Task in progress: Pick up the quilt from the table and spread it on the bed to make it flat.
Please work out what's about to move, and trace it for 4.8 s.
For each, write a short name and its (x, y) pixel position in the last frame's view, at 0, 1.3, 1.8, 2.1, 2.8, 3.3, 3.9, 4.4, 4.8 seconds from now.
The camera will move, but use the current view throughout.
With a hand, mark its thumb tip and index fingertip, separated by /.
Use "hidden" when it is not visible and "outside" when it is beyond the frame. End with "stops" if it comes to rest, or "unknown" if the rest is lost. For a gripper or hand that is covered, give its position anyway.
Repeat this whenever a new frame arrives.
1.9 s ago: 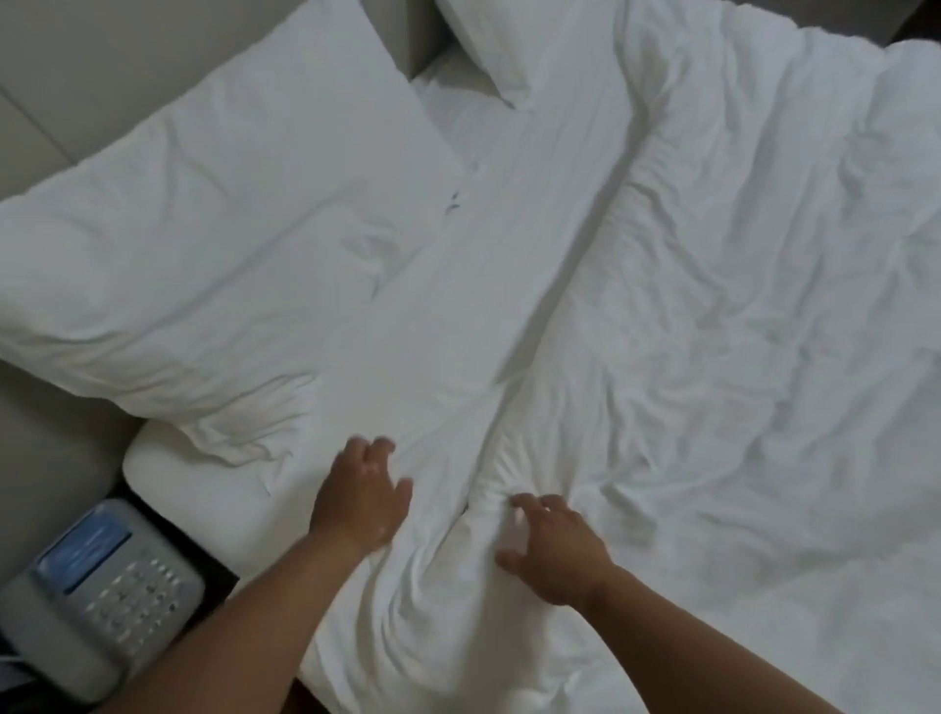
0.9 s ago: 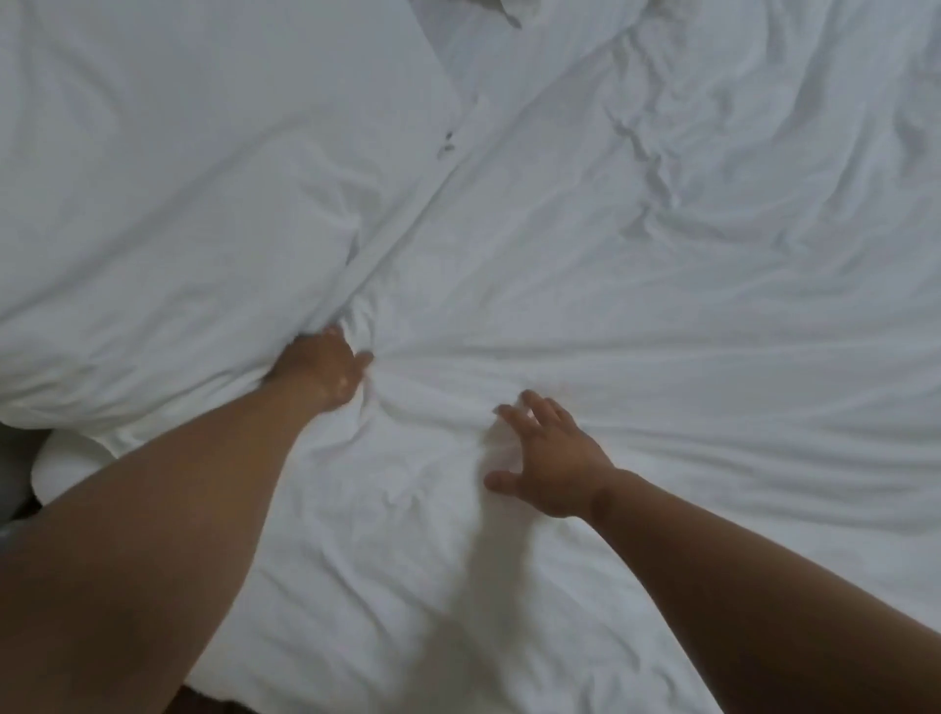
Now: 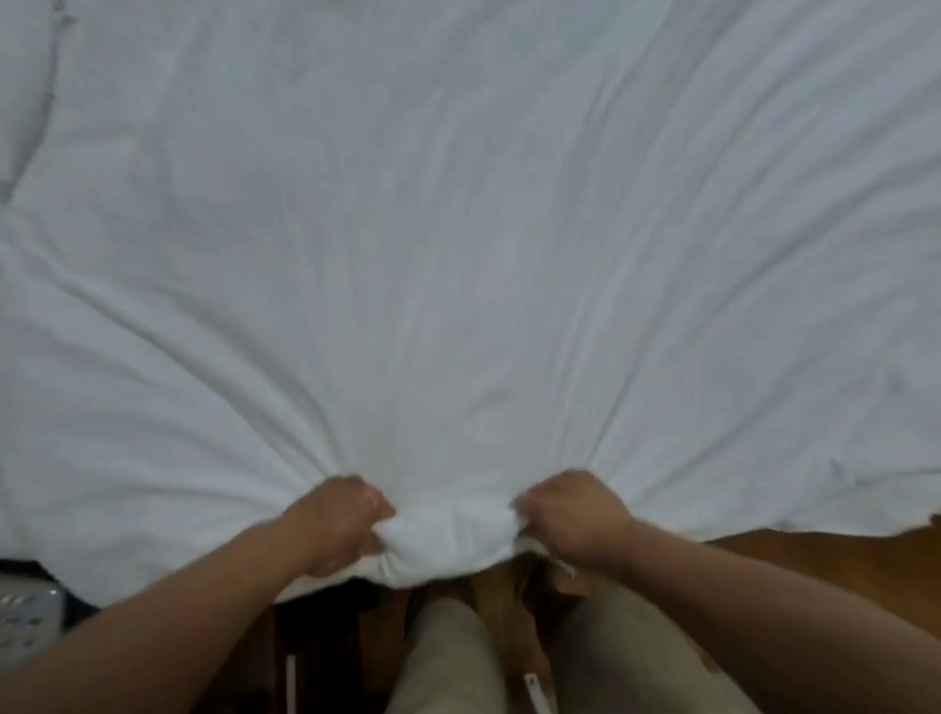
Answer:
white quilt: (485, 265) outside outside outside outside outside (590, 185) (358, 151) (269, 132)
left hand: (388, 532)/(383, 529) outside outside outside outside outside/(922, 274) (310, 418)/(235, 430) (209, 356)/(158, 342) (122, 382)/(41, 398)
right hand: (527, 524)/(533, 516) outside outside outside outside outside (623, 521)/(575, 484) (370, 296)/(357, 243) (319, 270)/(302, 209)

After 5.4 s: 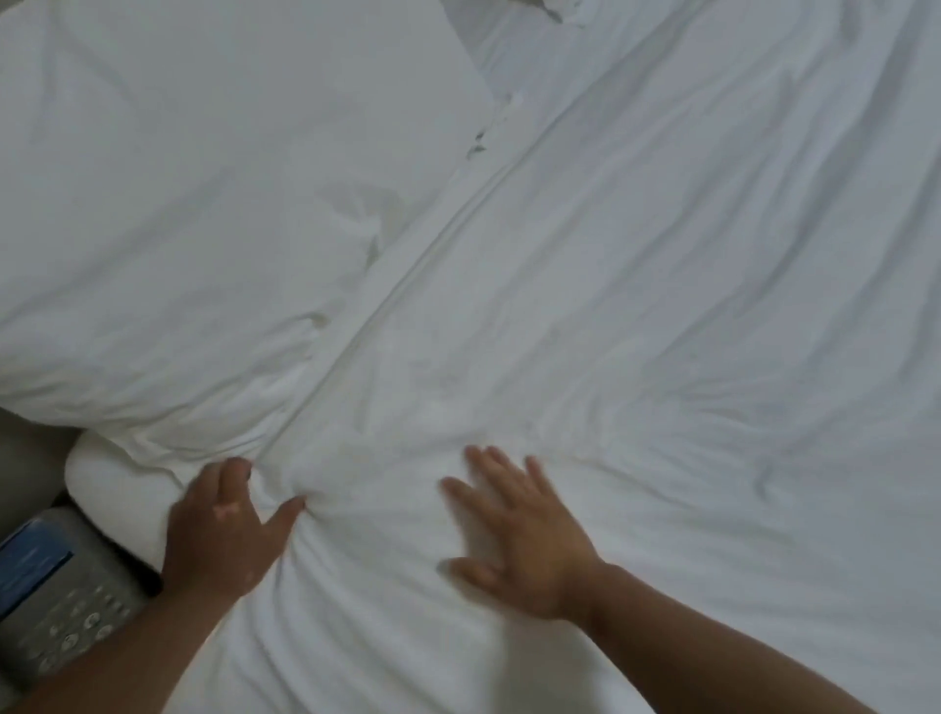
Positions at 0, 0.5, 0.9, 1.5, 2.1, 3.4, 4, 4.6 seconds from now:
white quilt: (662, 353) (729, 268) (777, 203) (777, 87) (780, 70) (704, 216) (667, 335) (629, 468)
left hand: (303, 492)/(249, 487) (442, 268)/(418, 266) (532, 220)/(484, 206) (599, 41)/(557, 49) outside (455, 288)/(418, 315) (367, 319)/(338, 305) (250, 479)/(184, 475)
right hand: (451, 561)/(450, 477) (491, 367)/(511, 317) (580, 242)/(613, 204) (616, 144)/(626, 113) (640, 96)/(662, 71) (519, 310)/(548, 265) (485, 429)/(521, 365) (525, 629)/(559, 547)

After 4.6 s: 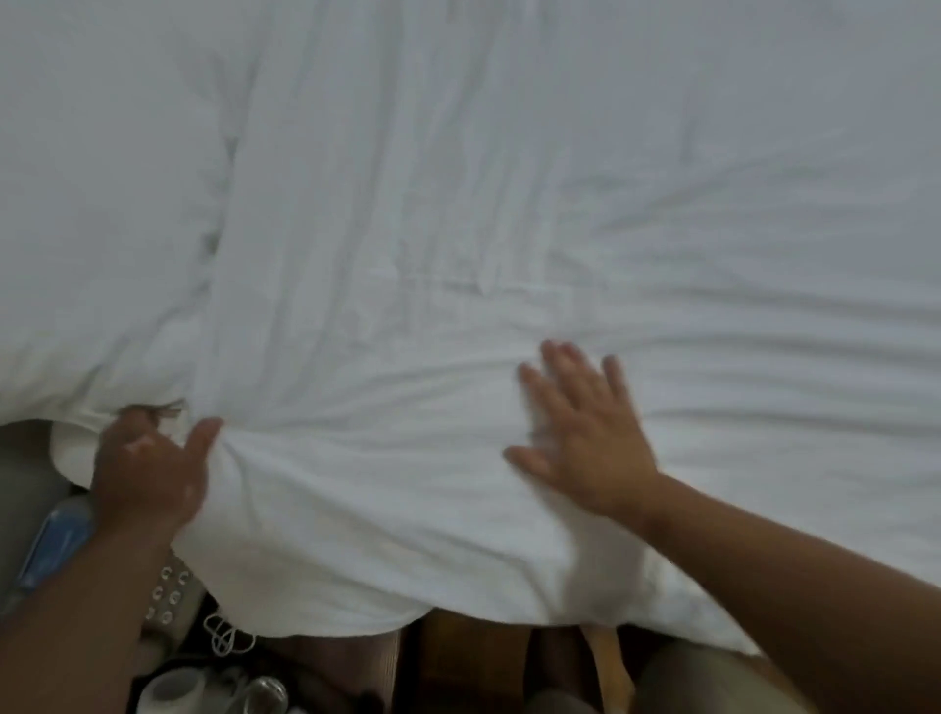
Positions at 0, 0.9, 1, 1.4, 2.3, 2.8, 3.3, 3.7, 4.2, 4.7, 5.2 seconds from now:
white quilt: (573, 280) outside outside outside outside outside (742, 42) stops
left hand: (213, 414)/(154, 433) outside outside outside outside outside outside outside outside outside outside
right hand: (511, 452)/(526, 376) outside outside outside outside outside outside unknown

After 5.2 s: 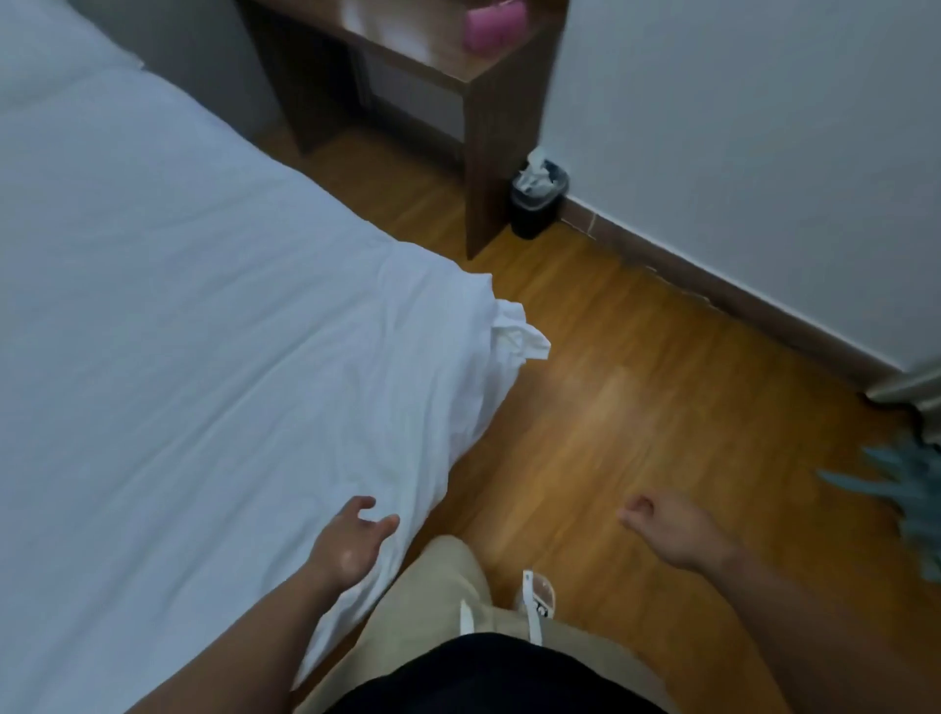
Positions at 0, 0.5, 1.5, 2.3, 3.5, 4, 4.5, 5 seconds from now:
white quilt: (206, 368) (284, 309) (368, 315) (416, 382) (353, 328) (288, 273) (243, 219) (160, 198)
left hand: (394, 516)/(375, 508) (477, 343)/(458, 316) (500, 348)/(483, 330) (545, 394)/(515, 423) (462, 326)/(433, 324) (368, 269)/(337, 273) (360, 223)/(338, 219) (267, 190)/(245, 189)
right hand: (616, 514)/(628, 522) (526, 330)/(529, 313) (552, 329)/(531, 313) (592, 358)/(564, 361) (456, 307)/(433, 300) (357, 222)/(370, 235) (358, 224)/(375, 238) (263, 167)/(261, 172)

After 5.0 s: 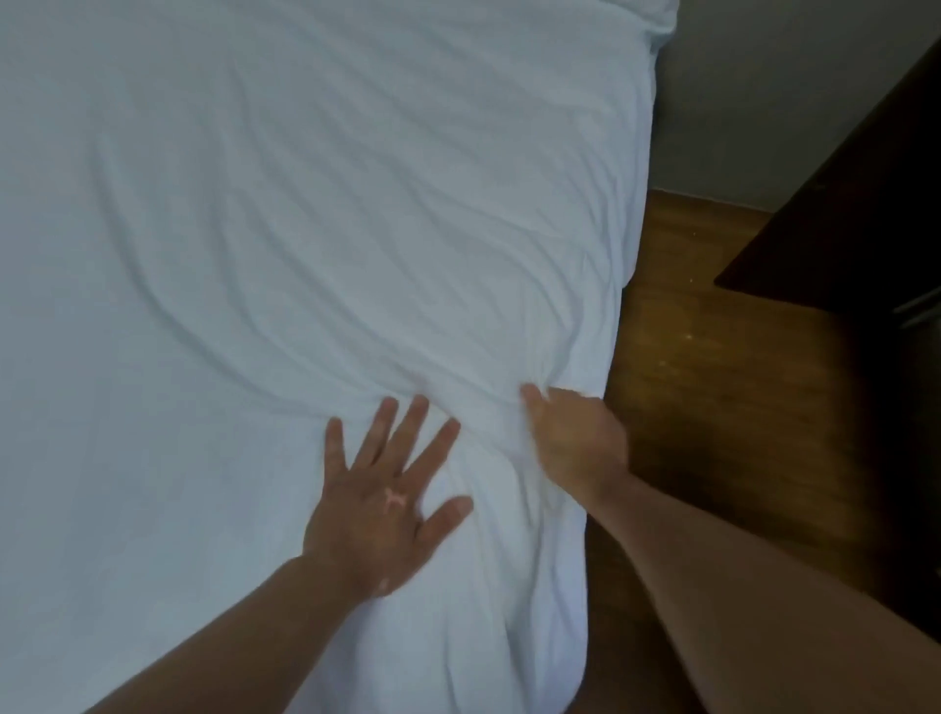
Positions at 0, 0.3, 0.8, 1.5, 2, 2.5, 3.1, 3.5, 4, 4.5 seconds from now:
white quilt: (279, 309) (313, 228) (427, 71) (418, 46) (490, 8) (476, 46) (458, 28) outside (246, 182) (211, 306)
left hand: (460, 498)/(445, 426) (440, 350)/(414, 305) (536, 142)/(505, 118) (545, 79)/(516, 63) (545, 21)/(531, 23) outside/(515, 8) outside outside (343, 281)/(288, 322) (252, 610)/outside
right hand: (552, 395)/(550, 384) (573, 350)/(591, 379) (597, 156)/(596, 195) (613, 55)/(624, 84) (611, 22)/(611, 49) (625, 40)/(634, 51) (509, 23)/(496, 1) outside (406, 93)/(393, 93) (366, 267)/(308, 269)

